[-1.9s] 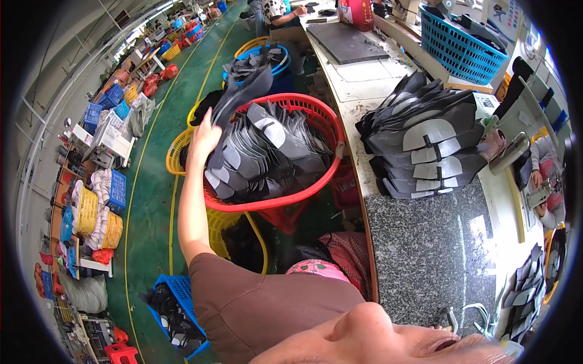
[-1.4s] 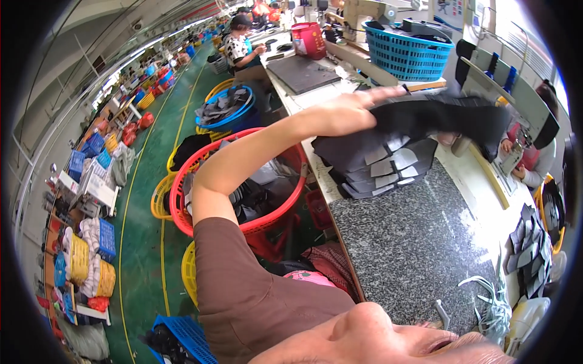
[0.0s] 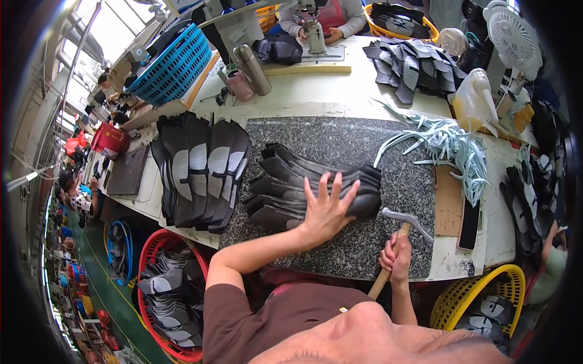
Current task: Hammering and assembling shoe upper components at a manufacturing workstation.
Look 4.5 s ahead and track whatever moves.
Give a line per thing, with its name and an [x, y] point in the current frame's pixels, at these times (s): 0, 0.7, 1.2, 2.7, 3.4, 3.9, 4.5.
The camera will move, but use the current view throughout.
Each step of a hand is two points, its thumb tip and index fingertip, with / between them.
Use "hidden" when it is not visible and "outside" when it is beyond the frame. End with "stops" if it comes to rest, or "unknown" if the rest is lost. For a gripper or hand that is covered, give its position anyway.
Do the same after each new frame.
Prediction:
metal hammer with wooden handle: [397, 244] [407, 239] [408, 197] [411, 208] [397, 244] [398, 245] [368, 201]
stack of black and grey shoe uppers: [310, 189] [323, 123] stops
thick stack of black and grey shoe uppers: [163, 280] [163, 280] [163, 280] [102, 278] [276, 206] [318, 169] [321, 161]
left hand: [350, 216]/[358, 180] [329, 220]/[320, 177] [201, 299]/[162, 291] [101, 306]/[97, 303] [351, 214]/[336, 172] [326, 217]/[332, 174] [354, 115]/[342, 110]
right hand: [406, 235]/[393, 244] [414, 233]/[403, 235] [421, 219]/[412, 225] [416, 219]/[407, 222] [406, 236]/[394, 240] [405, 237]/[394, 241] [358, 188]/[355, 195]

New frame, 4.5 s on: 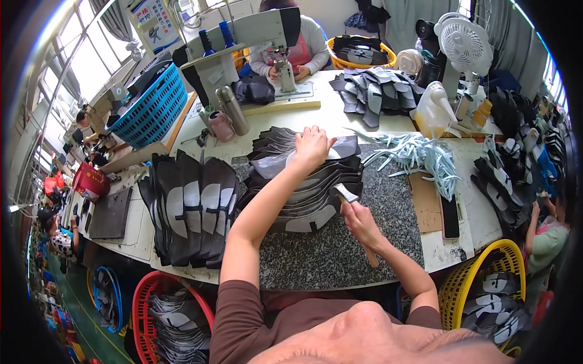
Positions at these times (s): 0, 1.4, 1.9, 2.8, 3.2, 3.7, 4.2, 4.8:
metal hammer with wooden handle: [355, 214] [388, 272] [397, 259] [389, 268] [379, 274] [375, 273] [374, 272] [388, 265]
black shoe upper with grey patch: [305, 222] [324, 290] [323, 290] [322, 293] [323, 294] [324, 297] [327, 297] [350, 280]
left hand: [331, 143]/[320, 139] [353, 265]/[359, 256] [355, 262]/[359, 258] [349, 269]/[355, 261] [348, 270]/[351, 265] [339, 273]/[340, 270] [332, 277]/[335, 274] [350, 261]/[351, 257]
right hand: [345, 204]/[343, 212] [384, 278]/[382, 283] [393, 265]/[392, 268] [383, 272]/[379, 265] [380, 278]/[376, 271] [375, 279]/[373, 274] [370, 280]/[369, 275] [383, 268]/[384, 266]

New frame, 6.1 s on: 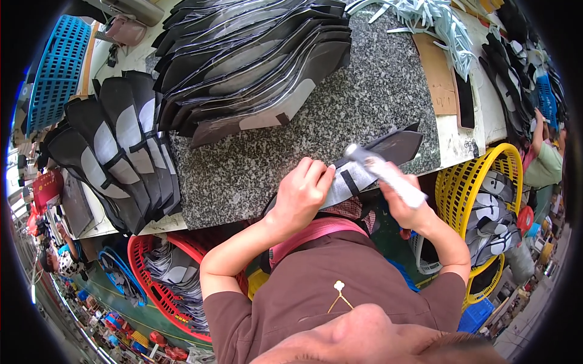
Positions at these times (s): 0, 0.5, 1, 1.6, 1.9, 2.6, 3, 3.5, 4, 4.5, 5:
metal hammer with wooden handle: [388, 177] [380, 171] [352, 192] [398, 168] [390, 167] [367, 186] [352, 193] [356, 184] [344, 192] [350, 186] [353, 155]
black shoe upper with grey patch: [348, 179] [342, 183] [340, 184] [364, 169] [370, 165] [370, 164] [363, 163] [361, 163] [360, 164] [360, 163] [351, 173]
left hand: [322, 183]/[330, 169] [314, 188]/[320, 175] [310, 185]/[308, 179] [334, 176]/[332, 172] [323, 179]/[325, 171] [313, 185]/[317, 178] [308, 188]/[304, 178] [310, 192]/[308, 185] [309, 191]/[308, 185] [335, 210]/[329, 192] [334, 198]/[339, 183]
right hand: [377, 185]/[370, 174] [371, 178]/[364, 167] [359, 197]/[350, 186] [385, 183]/[380, 171] [386, 181]/[382, 171] [363, 195]/[357, 185] [356, 201]/[355, 194] [356, 200]/[353, 187] [356, 196]/[349, 185] [349, 197]/[347, 188] [362, 167]/[354, 163]

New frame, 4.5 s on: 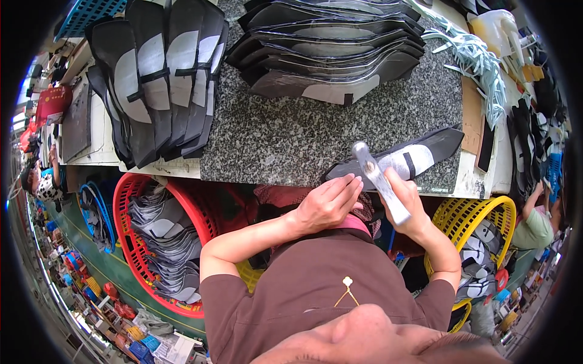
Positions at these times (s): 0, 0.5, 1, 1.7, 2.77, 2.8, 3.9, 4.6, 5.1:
metal hammer with wooden handle: [381, 184] [388, 158] [464, 169] [454, 166] [366, 88] [367, 87] [375, 65] [415, 197] [408, 198]
black shoe upper with grey patch: [405, 162] [399, 166] [68, 121] [114, 88] [108, 80] stops
black shoe upper with grey patch: [339, 91] [339, 91] [339, 91] [339, 91] [372, 118] [368, 117] [357, 189] [341, 191] [335, 195]
left hand: [357, 203]/[358, 184] [360, 192]/[369, 179] [127, 159]/[119, 142] [172, 83]/[140, 57] [351, 153]/[350, 152] [342, 144]/[340, 143] [336, 190]/[345, 175] [366, 180]/[364, 161] [374, 160]/[375, 154]
right hand: [377, 193]/[378, 184] [393, 171]/[385, 166] [481, 163]/[463, 152] [467, 158]/[449, 165] [340, 93]/[356, 84] [344, 93]/[358, 82] [346, 79]/[377, 58] [419, 208]/[416, 205] [411, 202]/[410, 204]

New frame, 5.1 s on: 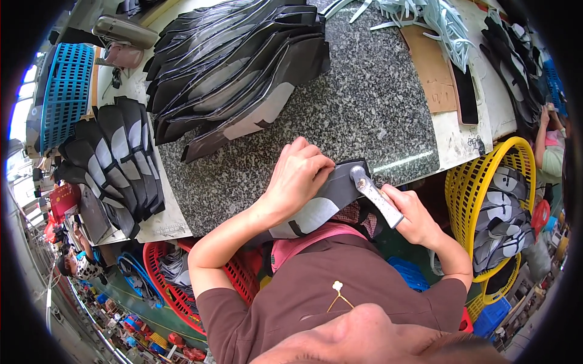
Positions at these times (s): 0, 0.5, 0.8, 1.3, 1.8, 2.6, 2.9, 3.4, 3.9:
metal hammer with wooden handle: [378, 197] [384, 178] [382, 171] [367, 182] [366, 185] [362, 185] [361, 184] [421, 150] [396, 148]
black shoe upper with grey patch: [301, 218] [303, 221] [306, 221] [321, 219] [327, 219] [341, 208] [328, 215] [338, 198] [341, 186]
left hand: [328, 172]/[328, 165] [326, 177]/[331, 171] [326, 179]/[329, 171] [328, 187]/[329, 178] [325, 192]/[324, 182] [321, 203]/[324, 192] [318, 198]/[313, 195] [343, 167]/[334, 164] [340, 169]/[343, 157]
right hand: [381, 202]/[383, 202] [387, 191]/[383, 184] [385, 184]/[379, 178] [375, 190]/[368, 176] [373, 191]/[370, 187] [366, 194]/[368, 188] [365, 194]/[367, 193] [411, 166]/[402, 163] [399, 163]/[395, 161]

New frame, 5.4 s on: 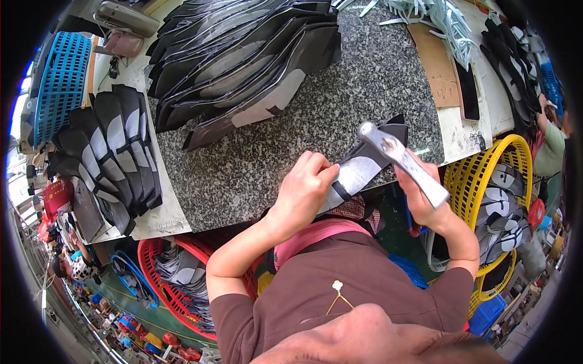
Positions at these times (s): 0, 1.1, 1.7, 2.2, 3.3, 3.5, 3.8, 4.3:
metal hammer with wooden handle: [404, 165] [357, 188] [367, 181] [344, 203] [366, 178] [380, 174] [367, 175] [350, 194]
black shoe upper with grey patch: [343, 186] [345, 188] [342, 189] [346, 182] [369, 160] stops
left hand: [328, 179]/[335, 169] [318, 183]/[315, 179] [310, 200]/[315, 190] [306, 205]/[310, 193] [323, 185]/[324, 172] [318, 191]/[322, 177] [312, 191]/[316, 179] [308, 197]/[305, 187]
right hand: [397, 180]/[394, 171] [367, 191]/[367, 186] [361, 191]/[362, 188] [361, 204]/[356, 197] [370, 186]/[370, 179] [373, 190]/[368, 179] [366, 188]/[365, 177] [360, 202]/[358, 195]

